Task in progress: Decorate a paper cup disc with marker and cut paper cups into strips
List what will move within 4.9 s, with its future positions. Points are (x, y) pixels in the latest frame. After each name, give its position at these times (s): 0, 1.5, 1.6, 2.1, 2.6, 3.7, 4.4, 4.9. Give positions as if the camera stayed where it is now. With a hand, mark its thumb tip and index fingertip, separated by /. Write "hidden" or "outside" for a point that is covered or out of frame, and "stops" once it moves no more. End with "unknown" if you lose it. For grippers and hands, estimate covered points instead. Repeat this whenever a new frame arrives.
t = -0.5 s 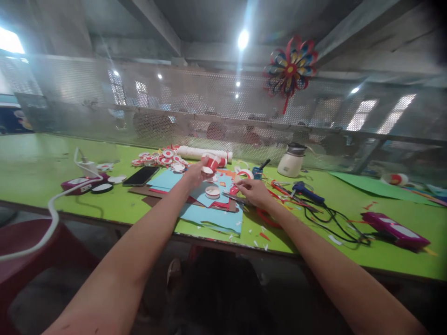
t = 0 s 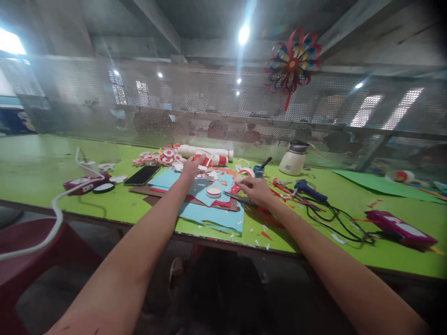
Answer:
red and yellow scissors: (258, 208) (262, 208) (262, 205) (262, 208) (263, 205) (248, 176) (242, 175) (239, 191)
paper cup bottom disc: (214, 192) (224, 173) (225, 171) (217, 156) (208, 156) (229, 175) (212, 158) (209, 157)
right hand: (240, 185)/(237, 187) (273, 212)/(260, 207) (274, 215)/(261, 206) (270, 215)/(256, 199) (263, 210)/(252, 200) (237, 169)/(242, 165) (230, 169)/(233, 171) (228, 189)/(231, 192)

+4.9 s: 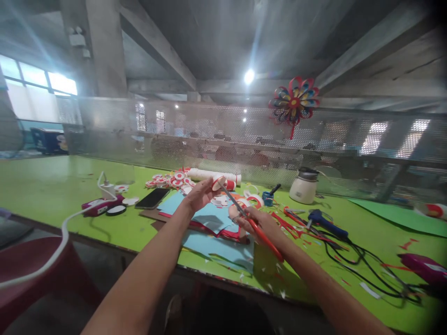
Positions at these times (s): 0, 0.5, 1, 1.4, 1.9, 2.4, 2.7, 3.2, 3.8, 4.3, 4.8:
red and yellow scissors: (249, 221) (251, 225) (253, 225) (254, 226) (253, 226) (253, 226) (255, 227) (254, 227) (264, 223) (262, 225) (260, 224)
left hand: (214, 178)/(221, 180) (219, 184)/(223, 178) (219, 185)/(224, 180) (220, 185)/(224, 180) (220, 185)/(225, 183) (221, 186)/(225, 182) (221, 188)/(226, 182) (219, 187)/(223, 178) (217, 188)/(222, 174) (219, 190)/(224, 177) (221, 190)/(225, 178)
right hand: (238, 220)/(241, 222) (239, 225)/(241, 222) (241, 225)/(242, 224) (241, 226)/(241, 223) (241, 226)/(240, 223) (241, 226)/(240, 223) (241, 226)/(242, 226) (242, 228)/(241, 226) (260, 215)/(249, 230) (257, 216)/(250, 234) (257, 217)/(248, 232)

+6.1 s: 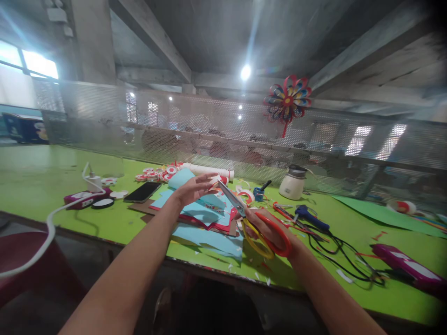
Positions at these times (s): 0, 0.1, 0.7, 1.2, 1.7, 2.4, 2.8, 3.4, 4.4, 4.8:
left hand: (212, 186)/(218, 175) (212, 186)/(218, 175) (211, 186)/(218, 175) (211, 186)/(218, 176) (211, 187)/(218, 176) (211, 187)/(218, 177) (211, 187)/(219, 180) (214, 187)/(217, 177) (220, 190)/(222, 174) (221, 191)/(224, 176)
right hand: (246, 209)/(236, 222) (246, 209)/(236, 223) (246, 209)/(252, 236) (246, 209)/(252, 235) (248, 207)/(235, 223) (246, 208)/(235, 219) (246, 210)/(240, 228) (240, 213)/(246, 230) (235, 216)/(235, 209) (235, 216)/(237, 208)

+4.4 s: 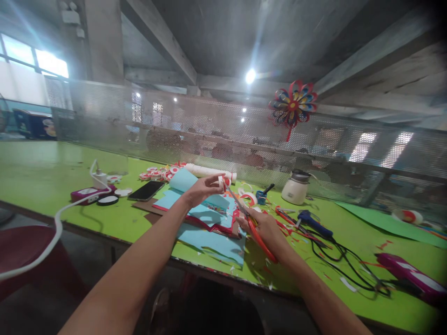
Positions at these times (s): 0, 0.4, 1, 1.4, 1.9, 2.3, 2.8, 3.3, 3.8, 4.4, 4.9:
paper cup bottom disc: (221, 182) (222, 183) (223, 184) (222, 183) (223, 185) (222, 185) (215, 186) (211, 191) stops
left hand: (224, 191)/(227, 175) (225, 192)/(228, 177) (226, 192)/(228, 178) (226, 192)/(228, 178) (226, 193)/(228, 180) (227, 193)/(227, 180) (215, 180)/(220, 187) (214, 182)/(217, 191) stops
right hand: (239, 218)/(238, 211) (238, 218)/(240, 210) (238, 218)/(241, 213) (239, 217)/(242, 213) (239, 218)/(241, 214) (239, 218)/(241, 217) (244, 216)/(244, 234) (248, 216)/(233, 228) (248, 217)/(232, 228) (246, 215)/(234, 231) (247, 216)/(236, 233)

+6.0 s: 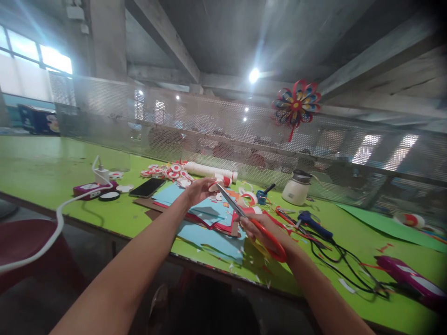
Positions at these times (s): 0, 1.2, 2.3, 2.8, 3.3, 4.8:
right hand: (240, 220)/(243, 234) (236, 220)/(239, 229) (235, 220)/(236, 215) (236, 220)/(237, 217) (238, 217)/(246, 232) (242, 214)/(242, 233)

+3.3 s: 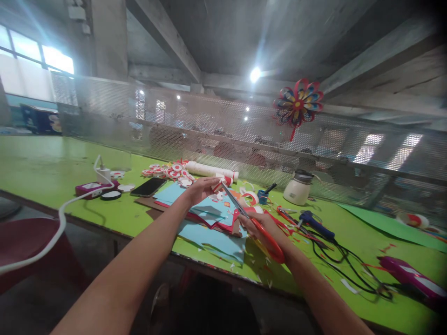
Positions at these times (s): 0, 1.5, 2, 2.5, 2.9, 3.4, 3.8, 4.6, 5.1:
paper cup bottom disc: (221, 181) hidden hidden (220, 185) (222, 185) (218, 184) (217, 183) (213, 185) (213, 187)
right hand: (240, 216)/(247, 231) (243, 213)/(243, 233) (243, 213)/(241, 228) (241, 213)/(241, 230) (237, 216)/(248, 231) (246, 209)/(251, 232) (241, 213)/(247, 231) (248, 214)/(235, 229) (249, 213)/(236, 229)

